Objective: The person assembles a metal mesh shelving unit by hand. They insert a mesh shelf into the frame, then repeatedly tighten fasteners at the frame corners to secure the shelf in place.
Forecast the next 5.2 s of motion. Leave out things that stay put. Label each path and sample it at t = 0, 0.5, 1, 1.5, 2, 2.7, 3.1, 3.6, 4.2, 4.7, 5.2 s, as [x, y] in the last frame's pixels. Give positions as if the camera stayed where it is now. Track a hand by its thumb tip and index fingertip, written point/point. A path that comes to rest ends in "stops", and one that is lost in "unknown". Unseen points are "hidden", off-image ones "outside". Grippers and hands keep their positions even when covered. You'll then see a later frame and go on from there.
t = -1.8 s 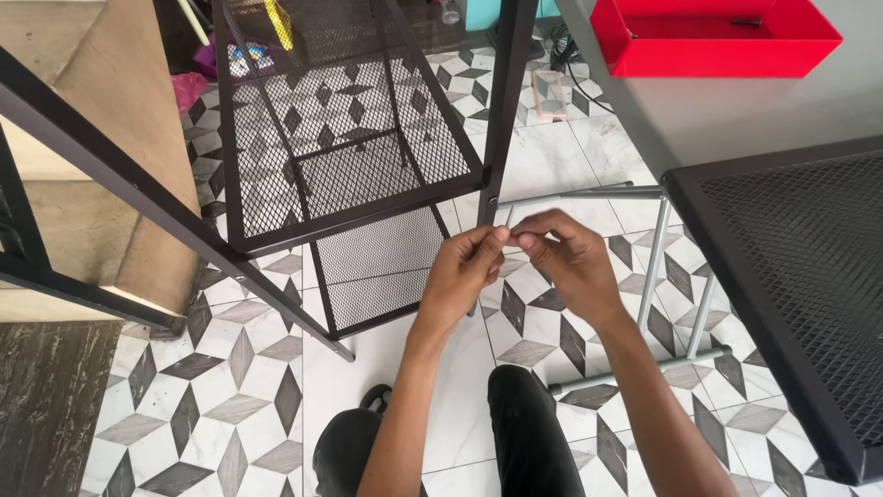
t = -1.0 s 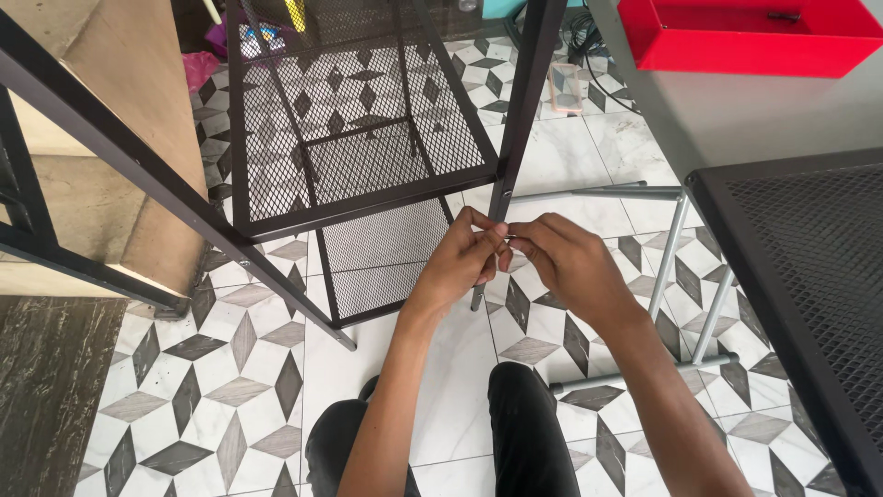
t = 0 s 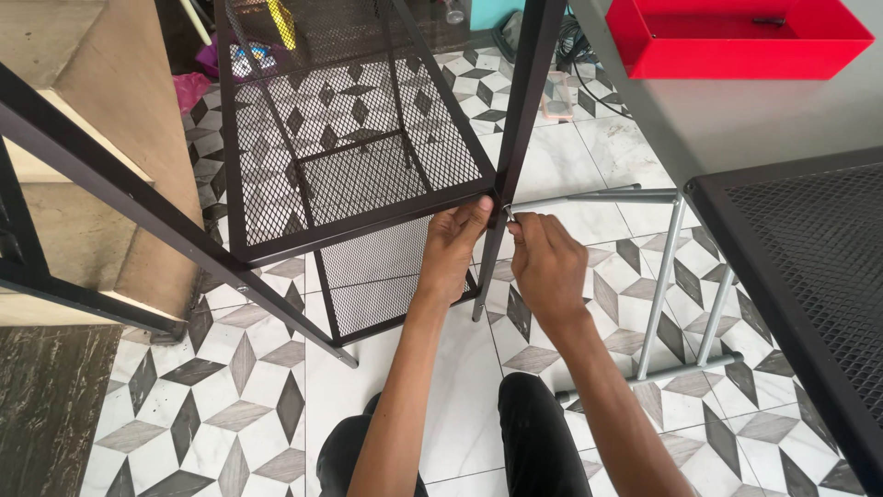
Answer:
black metal shelving frame: [366, 184] [369, 183] [372, 177] [342, 163] [329, 168] [286, 163] [301, 116] [311, 63] hidden hidden hidden
left hand: [489, 201]/[498, 199] [482, 197]/[504, 203] [466, 198]/[497, 211] [306, 246]/[291, 232] [246, 230]/[238, 210] [294, 193]/[299, 200] [356, 127]/[353, 139] [394, 92]/[388, 99] [530, 189]/[549, 200] [594, 159]/[611, 159] [853, 218]/[754, 255]
right hand: [514, 220]/[520, 226] [513, 219]/[492, 242] [510, 217]/[498, 221] [530, 193]/[516, 213] [473, 175]/[483, 178] [406, 244]/[383, 258] [465, 177]/[444, 178] [495, 124]/[473, 136] [558, 178]/[529, 214] [713, 75]/[705, 108] [684, 67]/[688, 87]

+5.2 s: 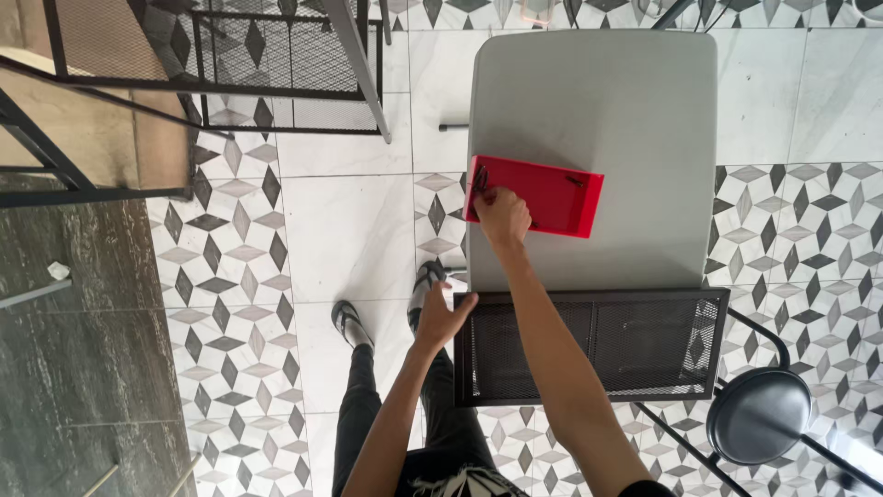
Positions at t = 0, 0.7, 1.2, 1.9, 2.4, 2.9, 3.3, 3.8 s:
black mesh shelf panel: [593, 345] [575, 338] [569, 339] [581, 342] [590, 348] [536, 463] outside outside
left hand: [472, 297]/[448, 288] [454, 308]/[437, 304] [433, 325]/[427, 320] [432, 353]/[420, 351] [437, 355]/[429, 353] [357, 420]/[356, 406] [234, 413]/[207, 390] [23, 199]/[35, 191]
right hand: [478, 197]/[485, 200] [539, 273]/[534, 273] [613, 293]/[616, 292] [714, 309]/[698, 305] [717, 307]/[702, 304] [714, 295]/[685, 293] [546, 276]/[527, 278] [422, 139]/[405, 147]

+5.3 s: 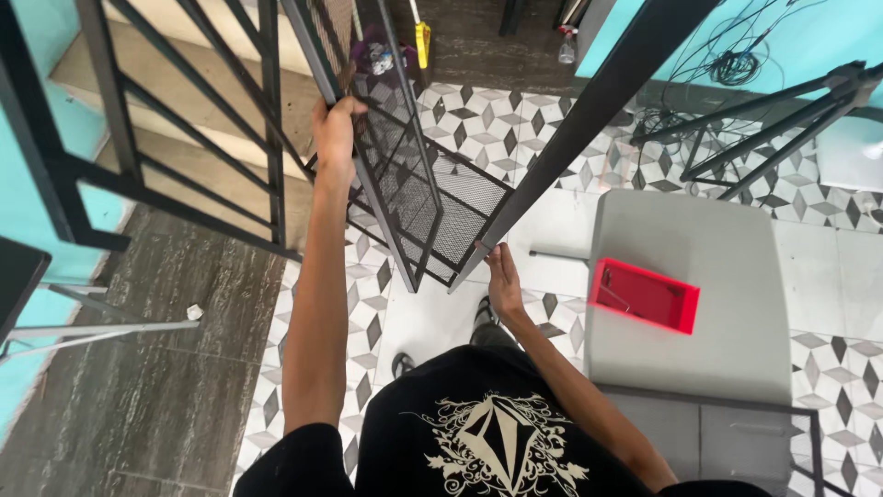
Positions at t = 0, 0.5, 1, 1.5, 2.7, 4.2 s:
black mesh shelf panel: [379, 131] [410, 131] [395, 111] [381, 164] [425, 177] [438, 177]
left hand: [352, 103]/[355, 97] [341, 30]/[339, 21] [424, 160]/[426, 158] [400, 175]/[400, 186] [443, 180]/[450, 194] [454, 187]/[457, 200]
right hand: [497, 251]/[494, 241] [485, 215]/[474, 222] [486, 176]/[480, 177] [488, 184]/[466, 181] [503, 242]/[505, 230] [478, 237]/[485, 242]

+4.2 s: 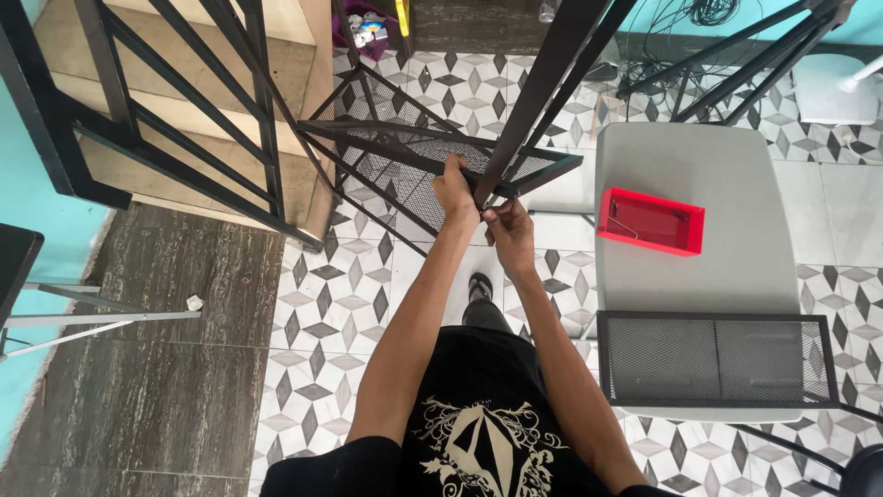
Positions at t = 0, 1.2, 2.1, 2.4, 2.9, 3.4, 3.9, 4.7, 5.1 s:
black mesh shelf panel: [441, 149] [443, 153] [413, 124] [412, 122] [422, 116] [384, 67] stops
small dark screw: [494, 208] [493, 205] [485, 200] [489, 192] stops
left hand: [459, 158]/[463, 172] [460, 157]/[467, 168] [428, 147]/[430, 158] [436, 153]/[439, 161] [443, 157]/[440, 164] [442, 146]/[435, 141] [446, 145]/[440, 149] stops
right hand: [487, 210]/[495, 214] [488, 209]/[493, 213] [485, 206]/[487, 203] [488, 196]/[491, 192] [484, 194]/[486, 192] [495, 199]/[492, 194] [505, 188]/[497, 201] [490, 191]/[487, 200] [500, 185]/[484, 210]

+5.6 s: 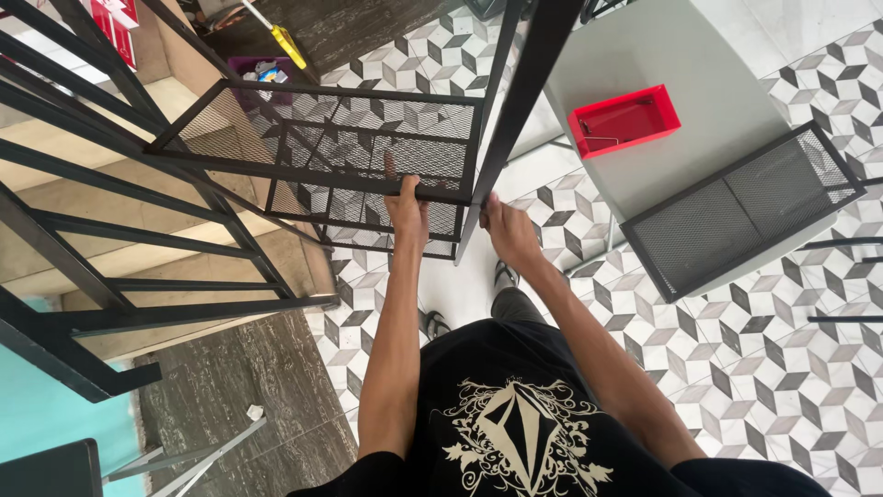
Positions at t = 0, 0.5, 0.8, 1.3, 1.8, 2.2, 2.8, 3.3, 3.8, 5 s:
black mesh shelf panel: [324, 138] [321, 137] [323, 137] [323, 133] [318, 138] [319, 137] [318, 140] [319, 141] [319, 145] [374, 174]
left hand: [415, 177]/[411, 183] [416, 178]/[411, 187] [418, 178]/[412, 192] [415, 177]/[410, 183] [413, 178]/[409, 184] [413, 178]/[407, 183] [412, 177]/[406, 184] [411, 178]/[404, 185] [409, 182]/[405, 186] [405, 211]/[411, 207]
right hand: [495, 194]/[492, 223] [494, 197]/[489, 219] [497, 199]/[492, 219] [494, 201]/[489, 220] [492, 204]/[490, 214] [491, 191]/[486, 218] [493, 203]/[488, 217] [490, 198]/[485, 223] [488, 195]/[481, 213] [473, 153]/[462, 147]

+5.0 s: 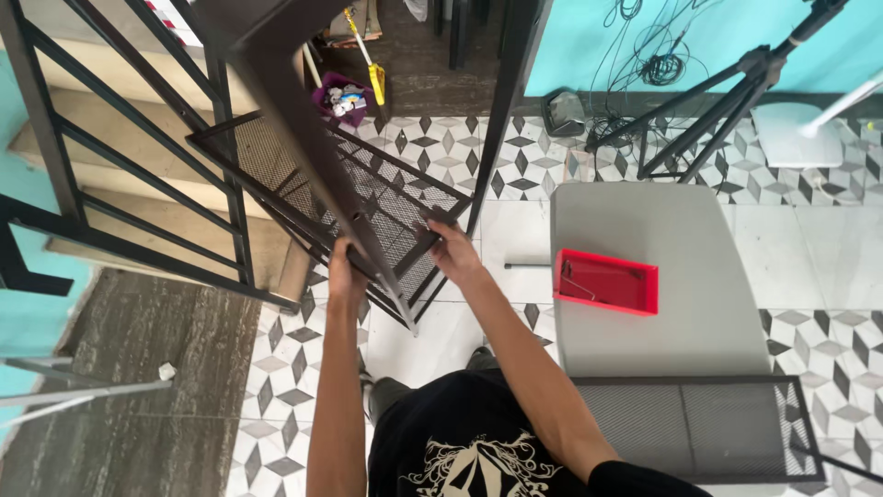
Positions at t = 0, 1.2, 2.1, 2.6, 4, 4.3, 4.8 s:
black mesh shelf panel: [338, 193] [334, 188] [346, 183] [407, 170] [358, 205] [355, 206] [349, 207]
small dark screw: hidden hidden hidden [574, 283] [509, 221] [507, 221] [501, 225]
left hand: [348, 235]/[357, 235] [458, 261]/[439, 242] [480, 218]/[466, 224] [506, 211]/[493, 223] [478, 218]/[484, 217] stops
right hand: [432, 219]/[430, 210] [435, 233]/[431, 227] [520, 269]/[501, 263] [577, 283]/[578, 283] [515, 227]/[516, 227] [510, 228]/[512, 226] [505, 225]/[507, 228]

